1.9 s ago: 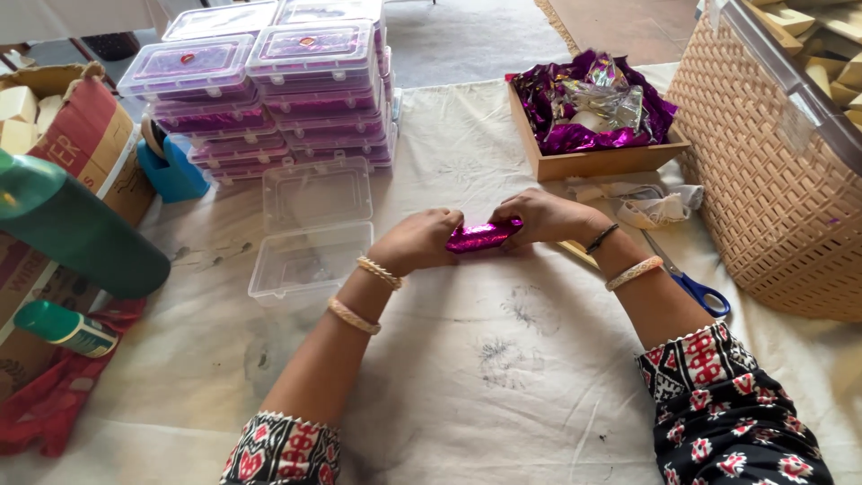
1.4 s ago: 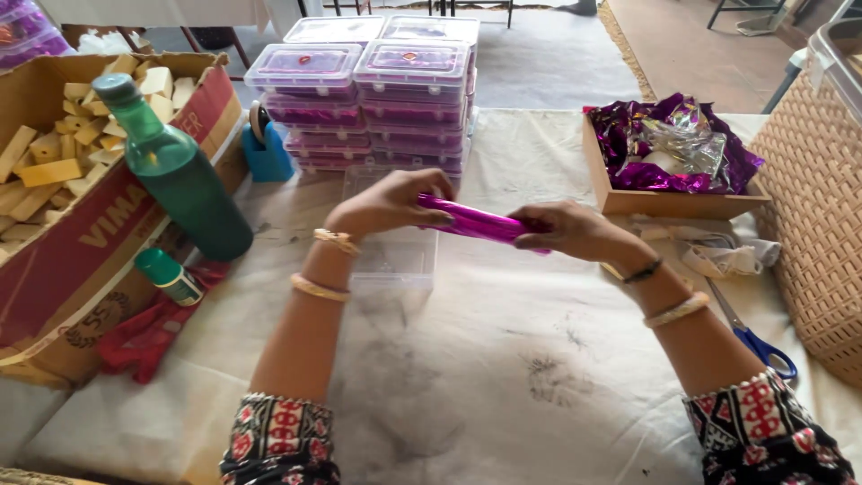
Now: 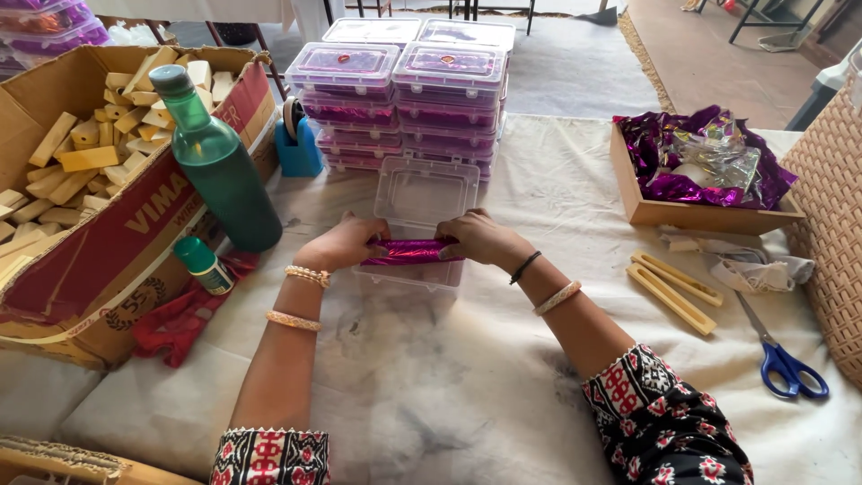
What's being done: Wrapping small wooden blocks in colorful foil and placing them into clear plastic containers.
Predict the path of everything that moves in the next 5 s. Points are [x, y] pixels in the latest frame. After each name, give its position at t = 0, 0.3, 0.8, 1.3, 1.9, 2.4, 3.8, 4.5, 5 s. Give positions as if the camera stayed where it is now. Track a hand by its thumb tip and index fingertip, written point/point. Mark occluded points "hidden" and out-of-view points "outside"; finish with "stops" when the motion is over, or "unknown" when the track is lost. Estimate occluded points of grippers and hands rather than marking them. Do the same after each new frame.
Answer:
purple foil-wrapped bundle: [411, 252] [410, 250] [410, 247] [409, 238] [411, 239] [416, 243] [425, 237] stops
slotted wooden block: [677, 279] [677, 279] [677, 279] [677, 279] [677, 279] [677, 279] [677, 279] [688, 264] [613, 240]
white wiping cloth: [764, 273] [764, 273] [764, 273] [764, 273] [764, 273] [764, 273] [764, 273] [739, 230] [626, 237]
left hand: [377, 253]/[386, 241] [382, 261]/[386, 238] [377, 259]/[383, 220] [375, 241]/[374, 220] [371, 238]/[383, 227] [381, 248]/[389, 225] [583, 222]/[586, 210] [646, 274]/[653, 250] [589, 242]/[593, 238]
right hand: [439, 254]/[441, 243] [441, 252]/[441, 241] [442, 262]/[438, 238] [446, 249]/[436, 228] [447, 247]/[434, 227] [449, 245]/[437, 228] [570, 316]/[575, 299] [708, 246]/[703, 234] [604, 250]/[603, 246]

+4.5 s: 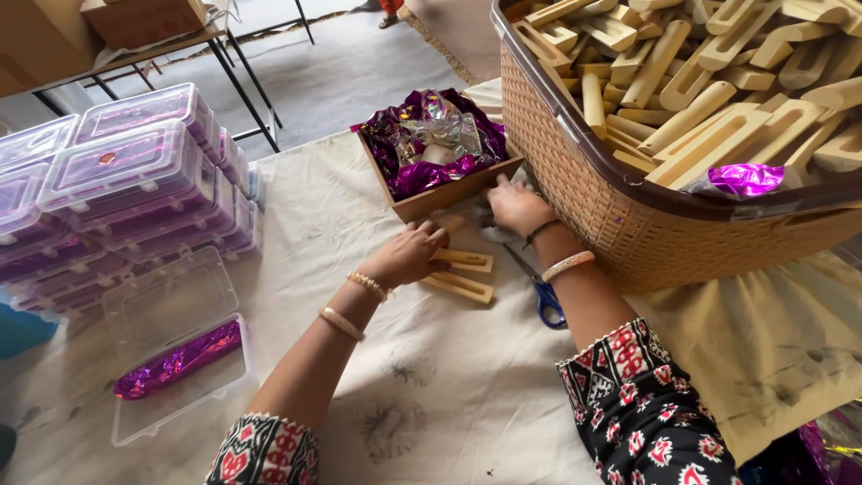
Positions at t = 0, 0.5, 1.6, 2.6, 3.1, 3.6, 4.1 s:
slotted wooden block: [458, 259] [397, 260] [391, 249] [447, 283] [380, 243] [397, 239] [395, 250]
slotted wooden block: [457, 284] [457, 284] [457, 284] [457, 284] [373, 258] [390, 261] [391, 265]
white wiping cloth: [509, 193] [395, 258] [373, 247] [440, 216] [340, 259] [406, 262] [472, 257]
left hand: [449, 270]/[446, 245] [393, 260]/[398, 253] [401, 259]/[396, 247] [434, 290]/[424, 279] [390, 244]/[368, 236] [396, 255]/[373, 247] [383, 244]/[367, 239]
right hand: [502, 211]/[495, 200] [402, 266]/[400, 262] [394, 245]/[388, 237] [483, 171]/[467, 175] [371, 250]/[364, 230] [404, 219]/[410, 200] [476, 225]/[476, 212]

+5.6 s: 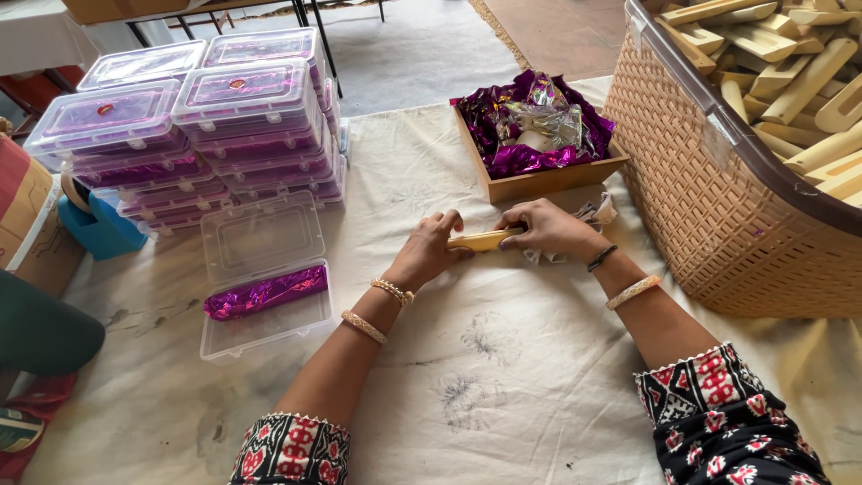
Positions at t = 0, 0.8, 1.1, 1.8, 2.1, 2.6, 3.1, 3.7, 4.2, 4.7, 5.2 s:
slotted wooden block: [482, 238] [491, 222] [491, 221] [502, 223] stops
slotted wooden block: [482, 247] [490, 230] [490, 231] [501, 233] stops
purple and silver foil sheet: hidden hidden hidden hidden hidden hidden [513, 131] [497, 131] [536, 161] [529, 175] [527, 157]
round white stone: [536, 140] [536, 140] [536, 140] [524, 128] [522, 142] [535, 130] [540, 124] [548, 127] [555, 99] [521, 127] [526, 134]
left hand: [472, 256]/[458, 229] [487, 153]/[482, 141] [503, 159]/[500, 160] [502, 141]/[501, 139] [498, 152]/[498, 154] [495, 146]/[499, 102] [505, 142]/[500, 131] [460, 106]/[461, 104] [509, 165]/[511, 159] [515, 174]/[515, 167] [513, 145]/[506, 141]
right hand: [501, 248]/[498, 231] [508, 233]/[508, 220] [504, 233]/[510, 220] [514, 133]/[528, 120] [512, 158]/[530, 129] [529, 121]/[544, 121] [538, 118]/[546, 111] [521, 144]/[544, 121] [565, 98]/[565, 81] [508, 140]/[515, 104] [533, 106]/[542, 111]

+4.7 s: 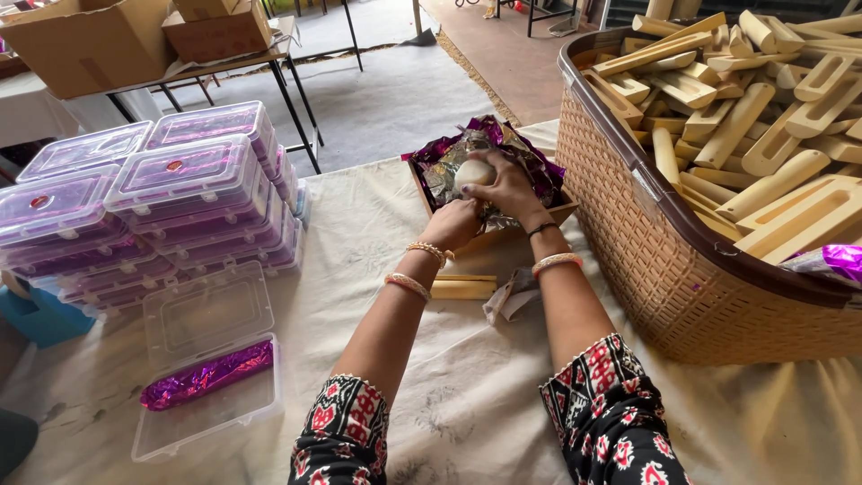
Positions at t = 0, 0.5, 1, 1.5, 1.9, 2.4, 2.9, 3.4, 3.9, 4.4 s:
slotted wooden block: [458, 282] [458, 282] [458, 282] [458, 282] [458, 282] [458, 282] [464, 283] [470, 284] [465, 279] [453, 264]
slotted wooden block: [458, 294] [458, 294] [458, 294] [458, 294] [458, 294] [458, 294] [464, 294] [469, 294] [464, 288] [452, 271]
purple and silver foil sheet: [492, 220] [484, 206] [449, 263] [429, 298] [401, 310] [384, 312] [427, 366] [445, 394] [436, 376] [435, 366]
round white stone: [474, 176] [476, 186] [479, 196] [482, 210] stops
left hand: [478, 220]/[477, 213] [464, 198]/[457, 195] [389, 231]/[386, 228] [385, 295]/[375, 263] [364, 286]/[361, 273] [342, 277]/[343, 272] [387, 319]/[372, 300] [436, 386]/[427, 349] [429, 368]/[413, 323] [426, 361]/[407, 313]
right hand: [462, 191]/[467, 154] [487, 154]/[499, 156] [400, 244]/[379, 227] [402, 276]/[393, 254] [429, 263]/[425, 241] [432, 270]/[441, 254] [429, 277]/[425, 272] [462, 278]/[467, 261] [475, 297]/[470, 268] [469, 281]/[462, 256]

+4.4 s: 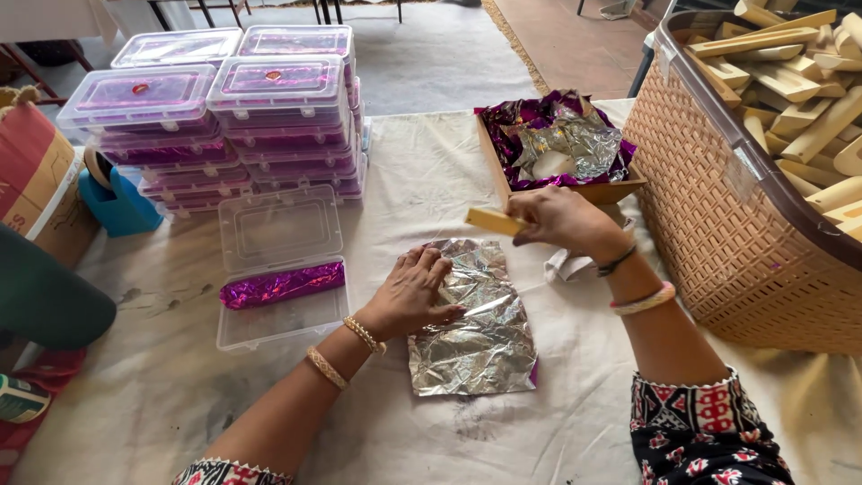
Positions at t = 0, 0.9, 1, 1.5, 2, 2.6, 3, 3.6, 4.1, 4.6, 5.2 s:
slotted wooden block: [504, 221] [453, 293] [453, 294] [454, 294] hidden hidden hidden hidden hidden hidden hidden
slotted wooden block: [502, 228] [453, 301] [453, 302] [454, 302] hidden hidden hidden hidden hidden hidden hidden
purple and silver foil sheet: [470, 318] [467, 325] [467, 325] [471, 319] [469, 283] [469, 317] [474, 333] [474, 330] [475, 326] stops
left hand: [464, 311]/[447, 264] [440, 285]/[437, 241] [438, 271]/[431, 216] [439, 298]/[432, 276] [441, 286]/[443, 274] [427, 303]/[424, 294] [421, 312]/[432, 311] [435, 325]/[405, 328] [433, 314]/[429, 308] [422, 298]/[435, 274] [422, 296]/[439, 275]
right hand: [516, 240]/[513, 215] [470, 310]/[445, 273] [473, 310]/[454, 273] [475, 311]/[466, 276] [483, 283]/[485, 245] [505, 303]/[494, 295] [514, 304]/[491, 303] [509, 313]/[499, 308] [496, 301]/[498, 278] [498, 295]/[484, 266] [498, 290]/[484, 264]

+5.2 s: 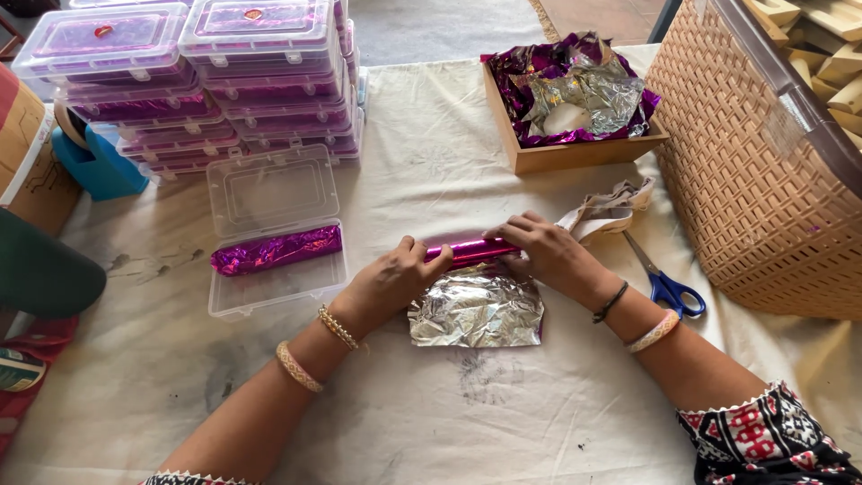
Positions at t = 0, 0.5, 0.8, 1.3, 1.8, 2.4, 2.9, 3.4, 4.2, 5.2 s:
purple and silver foil sheet: [475, 291] [473, 287] [472, 287] [473, 286] [473, 287] [473, 293] [473, 295] [472, 297] [473, 299] [482, 310]
left hand: [423, 266]/[442, 243] [420, 261]/[442, 250] [423, 268]/[424, 264] [420, 263]/[433, 247] [419, 282]/[424, 264] [428, 287]/[443, 250] [433, 277]/[438, 264] [436, 282]/[439, 275] [435, 287]/[451, 281] [448, 303]/[457, 298]
right hand: [503, 260]/[489, 232] [502, 260]/[500, 241] [505, 260]/[502, 248] [503, 260]/[492, 235] [506, 264]/[500, 240] [503, 266]/[494, 245] [505, 282]/[495, 258] [500, 282]/[484, 249] [502, 291]/[491, 261] [495, 302]/[489, 282]

